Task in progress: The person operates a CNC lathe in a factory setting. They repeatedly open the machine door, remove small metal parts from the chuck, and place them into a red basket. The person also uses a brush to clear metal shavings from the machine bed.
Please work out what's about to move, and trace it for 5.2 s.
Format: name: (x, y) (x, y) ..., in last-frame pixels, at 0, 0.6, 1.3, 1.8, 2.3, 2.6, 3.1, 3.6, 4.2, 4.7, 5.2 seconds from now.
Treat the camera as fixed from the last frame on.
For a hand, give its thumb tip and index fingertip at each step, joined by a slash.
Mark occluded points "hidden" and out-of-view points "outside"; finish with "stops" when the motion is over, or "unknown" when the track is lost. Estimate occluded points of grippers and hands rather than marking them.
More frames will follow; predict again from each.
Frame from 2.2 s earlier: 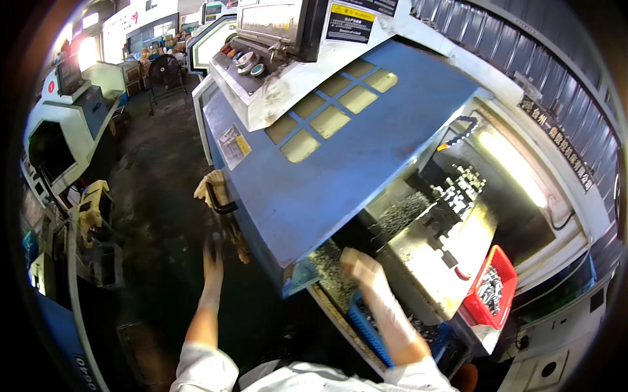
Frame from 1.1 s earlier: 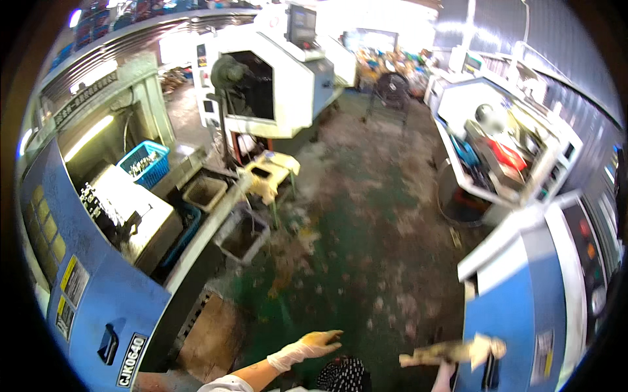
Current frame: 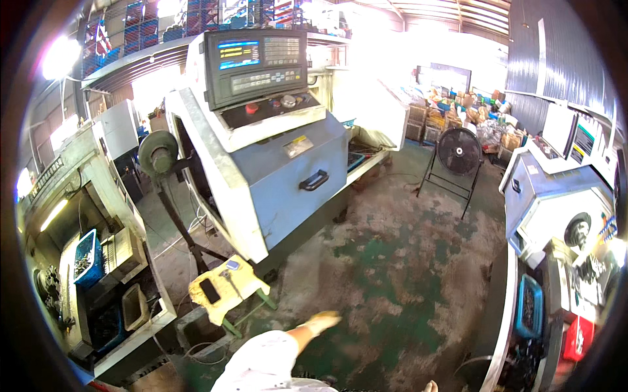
green air blow gun with hose: hidden (519, 362) (519, 362) (519, 362) (519, 362) (519, 362) (519, 362) (519, 364) (574, 254) stops
left hand: (338, 318)/(337, 315) (508, 258)/(514, 245) (512, 220)/(513, 207) (498, 230)/(498, 224) (520, 215)/(520, 201) (525, 213)/(523, 197) (530, 201)/(529, 188) (523, 199)/(524, 187) (530, 207)/(532, 192) stops
right hand: (427, 387)/(424, 388) (527, 286)/(528, 283) (585, 264)/(583, 266) (588, 263)/(584, 265) (586, 262)/(583, 265) (584, 269)/(582, 267) unknown

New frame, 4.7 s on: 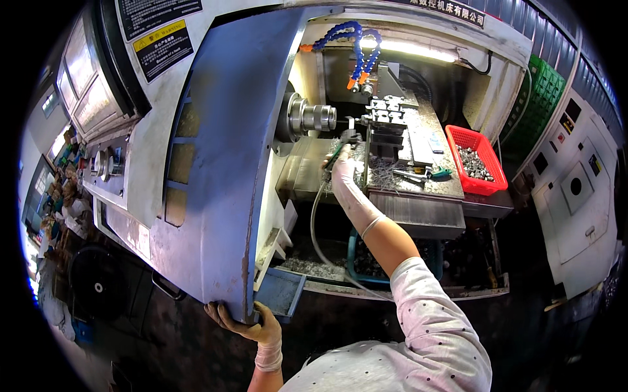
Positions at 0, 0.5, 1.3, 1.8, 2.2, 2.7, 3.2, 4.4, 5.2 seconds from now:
green air blow gun with hose: (339, 147) (337, 147) (449, 244) hidden hidden hidden hidden hidden hidden
small metal nut: hidden hidden hidden hidden hidden (394, 257) (320, 134) (338, 119) (338, 120)
left hand: (248, 305)/(218, 305) (243, 309)/(212, 308) (231, 309)/(198, 311) (233, 314)/(198, 312) (230, 311)/(198, 315) (237, 309)/(202, 314) (238, 312)/(207, 317) (243, 317)/(213, 321) (244, 317)/(213, 321)
right hand: (350, 143)/(334, 151) (342, 142)/(330, 152) (440, 255)/(444, 244) (392, 264)/(390, 258) (392, 264)/(390, 261) (389, 259)/(388, 258) (323, 135)/(317, 135) (338, 118)/(340, 117) (337, 126)/(345, 111)

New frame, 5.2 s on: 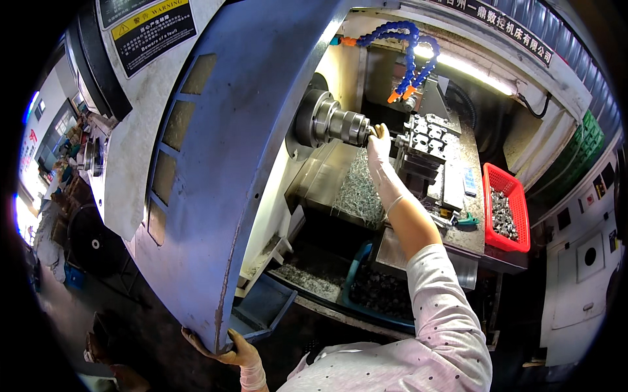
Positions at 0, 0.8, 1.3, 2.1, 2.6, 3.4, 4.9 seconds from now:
left hand: (222, 332)/(189, 333) (224, 331)/(189, 335) (223, 332)/(190, 334) (225, 332)/(195, 333) (123, 276)/(99, 261) (92, 184)/(78, 159) unknown
right hand: (368, 138)/(380, 122) (370, 131)/(370, 127) (367, 129)/(370, 127) (351, 133)/(367, 126) (357, 134)/(371, 130) (362, 133)/(376, 128) outside

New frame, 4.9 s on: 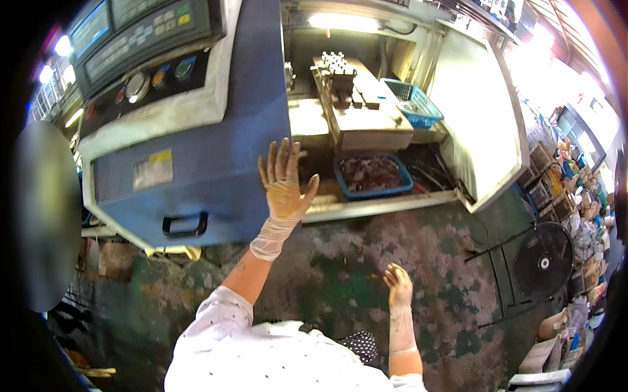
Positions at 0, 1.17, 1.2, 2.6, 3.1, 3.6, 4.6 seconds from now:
L-shaped hex key: hidden (360, 121) (361, 122) (301, 88) (296, 86) (295, 89) (296, 93)
left hand: (312, 177)/(302, 150) (283, 201)/(271, 191) (283, 200)/(271, 190) (286, 196)/(276, 184) (284, 202)/(272, 191) (286, 196)/(273, 185) (291, 72)/(285, 64)
right hand: (399, 269)/(394, 264) (380, 122)/(377, 117) (380, 122)/(378, 117) (300, 87)/(296, 88) (297, 84)/(294, 84) (296, 92)/(297, 85) (296, 99)/(296, 95)

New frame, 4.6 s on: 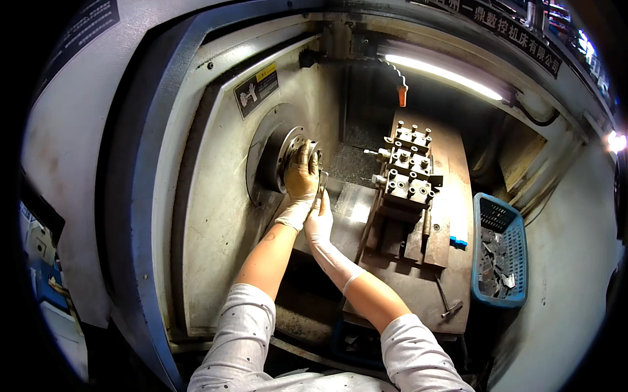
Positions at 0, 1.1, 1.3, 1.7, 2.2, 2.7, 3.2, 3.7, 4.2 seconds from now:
L-shaped hex key: (323, 186) (325, 181) (325, 182) (325, 177) (326, 178) (317, 188) (315, 155) (339, 135) (334, 136)
left hand: (316, 154)/(308, 138) (322, 145)/(319, 144) (322, 141)/(319, 139) (310, 166)/(299, 147) (312, 171)/(303, 152) (309, 168)/(299, 150) (312, 162)/(303, 141) (311, 178)/(307, 154) (306, 173)/(313, 158)
right hand: (316, 200)/(322, 189) (315, 200)/(318, 194) (321, 199)/(325, 199) (330, 171)/(330, 167) (340, 150)/(340, 152) (318, 197)/(315, 191) (319, 155)/(319, 150) (326, 155)/(325, 157) (321, 158)/(320, 159)

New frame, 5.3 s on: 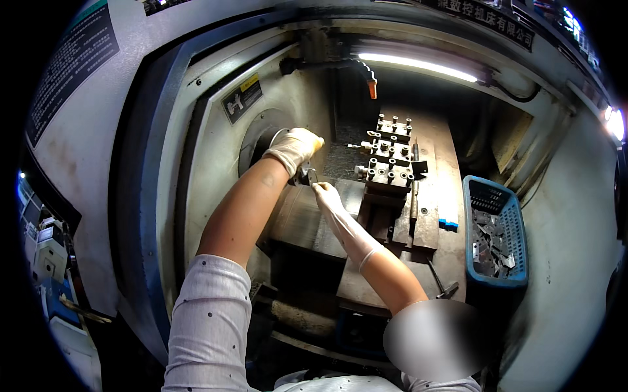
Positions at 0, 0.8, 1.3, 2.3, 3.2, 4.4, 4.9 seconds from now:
L-shaped hex key: (315, 177) (318, 185) (318, 185) (318, 185) (318, 185) (316, 183) (327, 129)
flat metal plate with holes: (316, 148) (489, 228) (495, 236) hidden hidden hidden hidden
flat metal plate with holes: hidden hidden hidden (327, 337) (302, 153) (305, 167) hidden
left hand: (308, 158)/(313, 147) (488, 254)/(489, 240) (397, 339)/(404, 330) (321, 342)/(320, 338) (299, 139)/(293, 131) (307, 169)/(289, 143) (300, 173)/(290, 145)
right hand: (312, 183)/(314, 186) (489, 370)/(484, 361) (452, 360)/(450, 353) (341, 336)/(338, 338) (402, 337)/(404, 322) (314, 192)/(317, 185) (310, 152)/(315, 136)

